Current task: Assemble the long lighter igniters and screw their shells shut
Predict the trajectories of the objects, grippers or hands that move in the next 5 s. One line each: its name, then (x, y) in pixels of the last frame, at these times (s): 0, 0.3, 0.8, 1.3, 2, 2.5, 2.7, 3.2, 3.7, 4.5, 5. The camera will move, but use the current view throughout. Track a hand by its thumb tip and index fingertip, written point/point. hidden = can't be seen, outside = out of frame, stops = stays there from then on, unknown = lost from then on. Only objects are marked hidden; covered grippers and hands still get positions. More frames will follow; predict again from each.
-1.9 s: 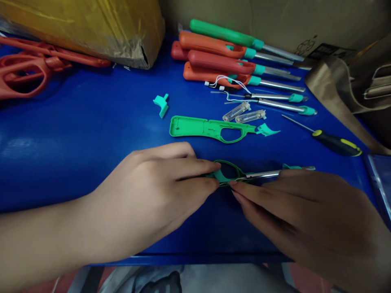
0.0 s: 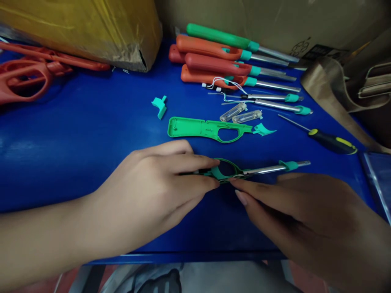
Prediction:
green lighter body with metal nozzle: (224, 171) (223, 169) (211, 175) (211, 175) (211, 175) (211, 175) (205, 179) (204, 177) (204, 178) (204, 177) (209, 177)
green shell cover half: (209, 129) (209, 129) (213, 133) (206, 132) (206, 150) (207, 161) (207, 162) (203, 166) (203, 168) (203, 168) (206, 170)
left hand: (210, 189)/(218, 187) (211, 186)/(221, 183) (201, 160)/(218, 149) (194, 141)/(204, 127) (203, 175)/(204, 143) (196, 183)/(198, 161) (188, 180)/(190, 162) (182, 181)/(181, 163) (184, 184)/(181, 165) (183, 185)/(178, 168) (183, 184)/(189, 171)
right hand: (246, 198)/(233, 193) (250, 184)/(241, 189) (246, 148)/(233, 146) (241, 148)/(235, 139) (247, 146)/(234, 130) (232, 179)/(221, 150) (227, 181)/(219, 155) (222, 185)/(215, 160) (222, 184)/(217, 161) (222, 183)/(213, 160) (224, 186)/(219, 165)

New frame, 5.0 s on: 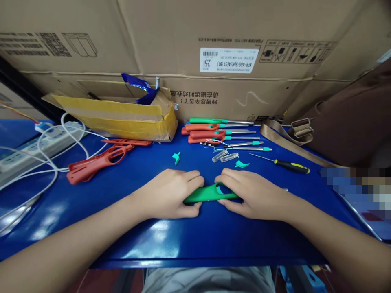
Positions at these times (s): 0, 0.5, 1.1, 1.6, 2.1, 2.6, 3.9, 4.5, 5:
green lighter body with metal nozzle: (211, 196) (212, 196) (215, 191) (213, 187) (213, 188) (214, 193) (206, 169) (208, 178) (209, 181)
green shell cover half: (209, 193) (212, 192) (214, 189) (211, 184) (211, 187) (212, 192) (201, 169) (204, 177) (205, 180)
left hand: (195, 202)/(199, 193) (209, 201)/(201, 196) (206, 197)/(202, 194) (208, 193)/(195, 197) (208, 200)/(214, 186) (205, 202)/(212, 194) (194, 172)/(196, 173) (205, 183)/(192, 192) (204, 186)/(194, 193)
right hand: (222, 201)/(217, 189) (220, 202)/(219, 194) (223, 197)/(225, 191) (228, 189)/(227, 185) (227, 192)/(216, 180) (225, 199)/(225, 194) (255, 173)/(258, 169) (234, 184)/(234, 182) (234, 185)/(235, 185)

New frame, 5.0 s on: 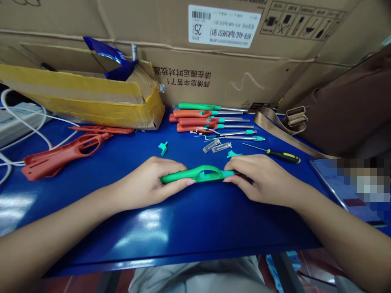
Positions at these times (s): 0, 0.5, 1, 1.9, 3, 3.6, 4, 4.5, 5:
green lighter body with metal nozzle: (198, 174) (213, 172) (214, 172) (215, 176) (210, 176) (212, 177) (215, 175) stops
green shell cover half: (194, 173) (210, 171) (211, 172) (211, 174) (208, 175) (209, 176) stops
black and yellow screwdriver: (275, 154) (275, 154) (271, 150) (265, 144) (151, 131) (184, 138) (222, 142) (231, 140) (224, 146)
tiny metal screw: hidden hidden hidden hidden hidden (152, 140) (183, 147) (190, 148) (191, 156)
left hand: (192, 181)/(181, 187) (197, 181)/(201, 173) (192, 184)/(201, 166) (191, 185)/(199, 171) (192, 186)/(198, 171) (192, 187)/(198, 174) (193, 169)/(196, 161) (187, 155)/(192, 149) (190, 158)/(192, 157)
right hand: (226, 178)/(227, 178) (237, 172)/(244, 170) (251, 166)/(241, 162) (263, 148)/(258, 143) (158, 138)/(152, 130) (201, 142)/(196, 136) (242, 138)/(235, 137) (249, 137)/(241, 136) (241, 142)/(235, 142)

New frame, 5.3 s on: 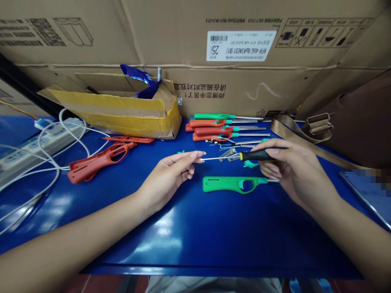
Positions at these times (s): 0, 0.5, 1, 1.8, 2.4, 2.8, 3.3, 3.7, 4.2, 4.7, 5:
black and yellow screwdriver: (247, 155) (242, 157) (243, 155) (241, 155) (253, 151) (264, 155) (264, 157) (268, 162) (270, 164) (262, 170) (283, 155)
tiny metal screw: (200, 159) (197, 158) (200, 155) (198, 152) (203, 155) (210, 172) (213, 177) (215, 182) (217, 189) (213, 193) (222, 186)
left hand: (200, 154)/(204, 154) (195, 154)/(203, 152) (200, 156)/(201, 155) (199, 154)/(196, 152) (201, 153)/(204, 154) (213, 175)/(215, 168) (213, 181)/(216, 181) (213, 187)/(218, 187) (215, 192)/(222, 193) (221, 199)/(224, 187) (214, 195)/(222, 178)
right hand: (262, 151)/(254, 150) (252, 154)/(244, 152) (256, 151)/(248, 149) (255, 151)/(246, 151) (270, 139)/(260, 145) (280, 134)/(269, 146) (277, 138)/(266, 149) (280, 148)/(274, 151) (277, 162)/(272, 152) (270, 170)/(260, 159) (296, 149)/(283, 141)

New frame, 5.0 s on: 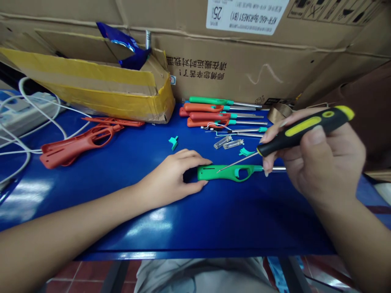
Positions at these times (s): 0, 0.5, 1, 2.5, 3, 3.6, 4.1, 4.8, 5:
green lighter body with metal nozzle: (227, 173) (234, 180) stops
green shell cover half: (224, 172) (232, 180) stops
black and yellow screwdriver: (287, 138) (273, 162) (266, 169) (265, 165) (263, 163) (246, 162) (249, 160) (253, 162) (249, 163)
left hand: (207, 182)/(216, 165) (223, 200)/(227, 178) (222, 198)/(227, 178) (221, 198)/(226, 177) (221, 198)/(225, 177) (221, 200)/(225, 179) (217, 196)/(224, 177) stops
right hand: (304, 131)/(289, 123) (282, 164)/(269, 146) (275, 177)/(263, 153) (267, 175)/(260, 151) (266, 170)/(259, 147) (227, 176)/(231, 122) (227, 168)/(238, 122) (231, 173)/(246, 133) (236, 177)/(242, 131)

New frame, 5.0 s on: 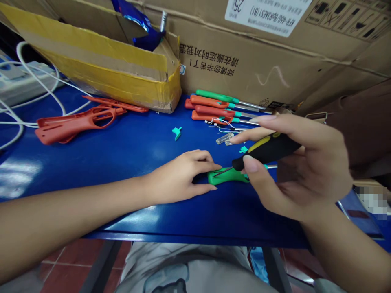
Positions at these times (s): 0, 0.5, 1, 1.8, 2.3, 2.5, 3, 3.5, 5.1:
black and yellow screwdriver: (261, 152) (259, 150) (256, 148) (257, 152) (262, 155) (256, 147) (261, 155) (256, 144) (263, 157)

